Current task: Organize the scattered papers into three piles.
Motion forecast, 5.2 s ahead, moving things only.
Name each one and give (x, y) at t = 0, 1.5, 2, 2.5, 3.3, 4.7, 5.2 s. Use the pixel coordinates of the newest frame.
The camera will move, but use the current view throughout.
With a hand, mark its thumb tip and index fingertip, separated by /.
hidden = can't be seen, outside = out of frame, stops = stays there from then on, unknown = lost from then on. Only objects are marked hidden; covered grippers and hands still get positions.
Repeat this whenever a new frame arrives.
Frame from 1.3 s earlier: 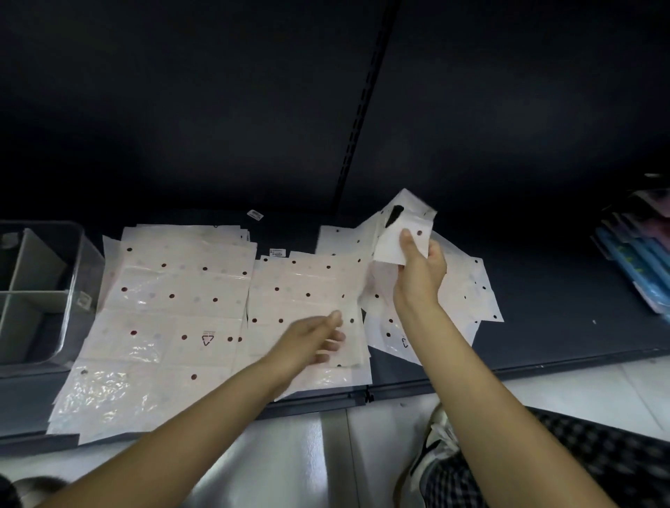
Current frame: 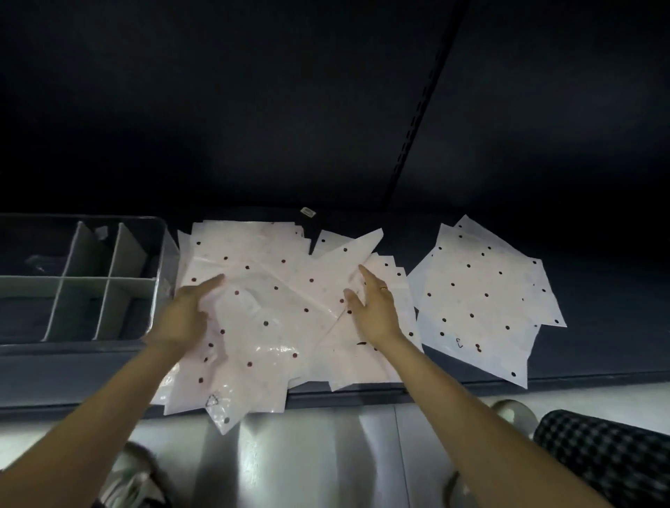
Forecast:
pink polka-dot plastic bag: (283, 314) (221, 307) hidden hidden hidden hidden hidden
small polka-dot plastic bag: hidden (476, 299) (473, 300) (471, 280) (359, 329) (365, 332) (367, 340)
left hand: (197, 313)/(219, 272) (353, 342)/(357, 330) (387, 352)/(372, 319) (353, 335)/(345, 307) (337, 308)/(342, 291) (337, 290)/(308, 255) (373, 324)/(362, 286)
right hand: (349, 288)/(362, 264) (421, 294)/(426, 266) (482, 301)/(474, 317) (481, 285)/(478, 288) (474, 311)/(488, 290) (454, 317)/(469, 295) (472, 287)/(466, 297)

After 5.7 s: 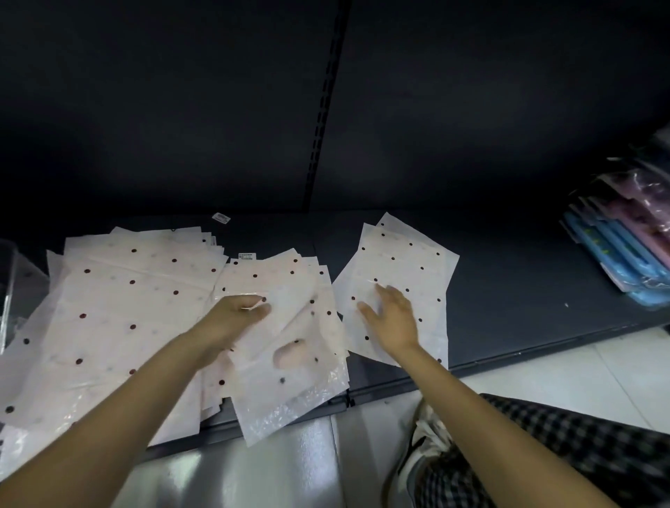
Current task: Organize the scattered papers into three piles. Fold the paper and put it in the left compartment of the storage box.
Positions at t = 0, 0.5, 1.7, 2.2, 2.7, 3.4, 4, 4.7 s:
pink polka-dot plastic bag: hidden hidden (351, 270) (171, 361) (160, 355) (154, 348) (148, 364) (189, 375)
stack of small polka-dot bags: (288, 335) (288, 335) (288, 335) (288, 335) (281, 338) (352, 323) (327, 330) (327, 330)
stack of large polka-dot bags: (120, 330) (120, 330) (120, 330) (120, 330) (120, 330) (120, 330) (115, 345) (152, 361)
small polka-dot plastic bag: (272, 319) (278, 332) hidden hidden hidden hidden hidden hidden
pink polka-dot plastic bag: (403, 293) (400, 295) (156, 347) hidden hidden hidden hidden hidden
left hand: (272, 306)/(272, 306) (240, 276)/(239, 256) (132, 357)/(128, 340) (122, 387)/(128, 357) (134, 421)/(130, 368) (132, 427)/(137, 375) (111, 394)/(96, 353) (137, 492)/(164, 414)
right hand: (361, 302)/(377, 287) (402, 302)/(397, 299) (328, 289)/(325, 268) (141, 395)/(140, 377) (287, 323)/(331, 315) (372, 308)/(404, 295) (180, 337)/(229, 311) (238, 461)/(227, 375)

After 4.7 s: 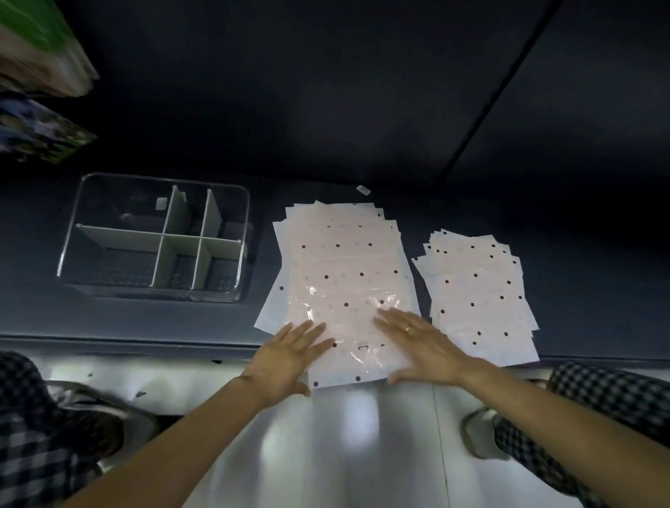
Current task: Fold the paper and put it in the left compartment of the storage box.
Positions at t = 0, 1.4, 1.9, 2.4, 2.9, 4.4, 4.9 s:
pink polka-dot plastic bag: (351, 309) (346, 288) (347, 325) (352, 318) (350, 313) (351, 305) (349, 320)
left hand: (312, 380)/(332, 332) (330, 368)/(327, 321) (322, 372)/(331, 329) (325, 345)/(323, 311) (300, 318)/(303, 315) (341, 340)/(331, 292) (335, 334)/(335, 310)
right hand: (385, 379)/(376, 316) (373, 270)/(379, 255) (373, 357)/(379, 313) (400, 342)/(387, 328) (387, 306)/(387, 309) (369, 320)/(391, 290) (371, 321)/(386, 314)

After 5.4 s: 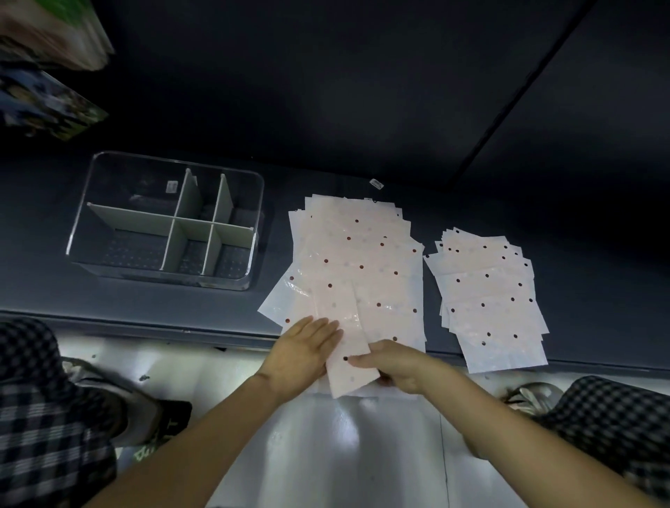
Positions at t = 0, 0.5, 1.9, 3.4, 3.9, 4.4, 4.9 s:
pink polka-dot plastic bag: (343, 340) (344, 335) (341, 312) (313, 235) (214, 176) (134, 199) (123, 202)
left hand: (321, 380)/(335, 346) (325, 340)/(336, 331) (333, 331)/(331, 293) (292, 259)/(293, 257) (194, 250)/(178, 242) (200, 262)/(200, 261) (199, 265)/(198, 266)
right hand: (347, 358)/(343, 364) (356, 337)/(344, 329) (351, 343)/(345, 315) (329, 216)/(335, 222) (229, 170)/(230, 170) (131, 197)/(141, 195) (98, 217)/(132, 214)

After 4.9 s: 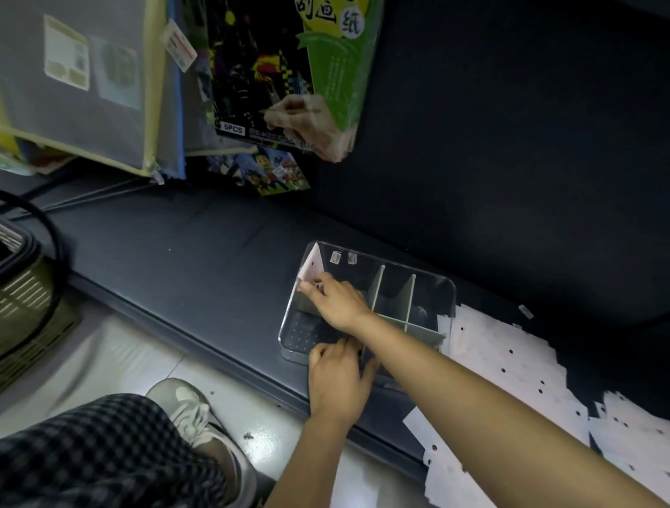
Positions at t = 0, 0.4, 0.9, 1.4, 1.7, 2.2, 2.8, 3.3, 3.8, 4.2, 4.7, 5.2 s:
pink polka-dot plastic bag: (525, 492) (525, 492) (512, 470) (518, 480) (522, 484) (554, 447) (535, 464) (530, 472) (523, 463) (529, 466) (522, 452) (527, 461)
left hand: (371, 354)/(364, 352) (429, 402)/(423, 385) outside/(484, 482) outside outside/(500, 499) (553, 448)/(528, 402) outside/(540, 471) (539, 507)/(531, 464) (526, 493)/(523, 463) (501, 459)/(501, 450) (469, 427)/(467, 443) (539, 494)/(529, 433)
right hand: (303, 281)/(315, 281) (488, 402)/(482, 381) outside outside outside (596, 442)/(576, 447) (586, 482)/(602, 467) outside/(538, 502) outside/(573, 507) (595, 502)/(583, 502) (570, 466)/(594, 498) (569, 478)/(606, 507)

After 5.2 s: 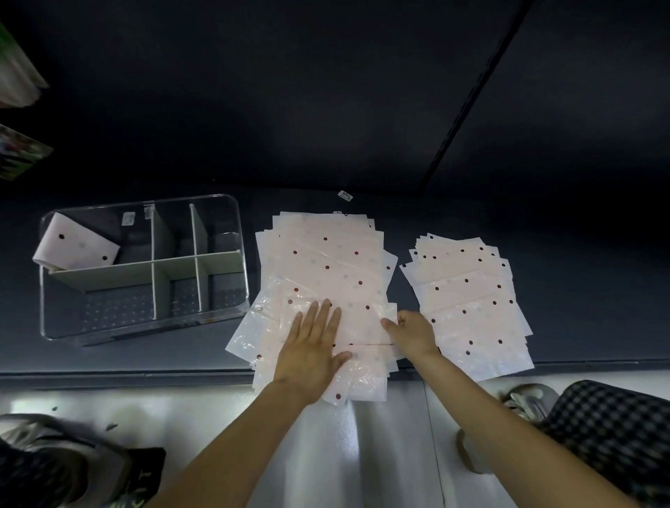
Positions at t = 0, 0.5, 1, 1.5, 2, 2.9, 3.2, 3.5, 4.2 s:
pink polka-dot plastic bag: (345, 324) (337, 324) (346, 325) (337, 349) (332, 362) (325, 336) (328, 339) (317, 333) (314, 339)
left hand: (349, 345)/(336, 302) (339, 357)/(333, 312) (329, 356)/(331, 314) (333, 416)/(332, 366) (302, 394)/(317, 372) (307, 351)/(309, 327) (329, 369)/(328, 325) (332, 370)/(336, 337) (304, 385)/(321, 358)
right hand: (386, 319)/(404, 329) (330, 338)/(340, 300) (377, 317)/(381, 298) (373, 365)/(376, 363) (353, 393)/(357, 355) (333, 349)/(345, 348) (337, 347)/(353, 341) (322, 341)/(319, 310) (337, 374)/(339, 365)

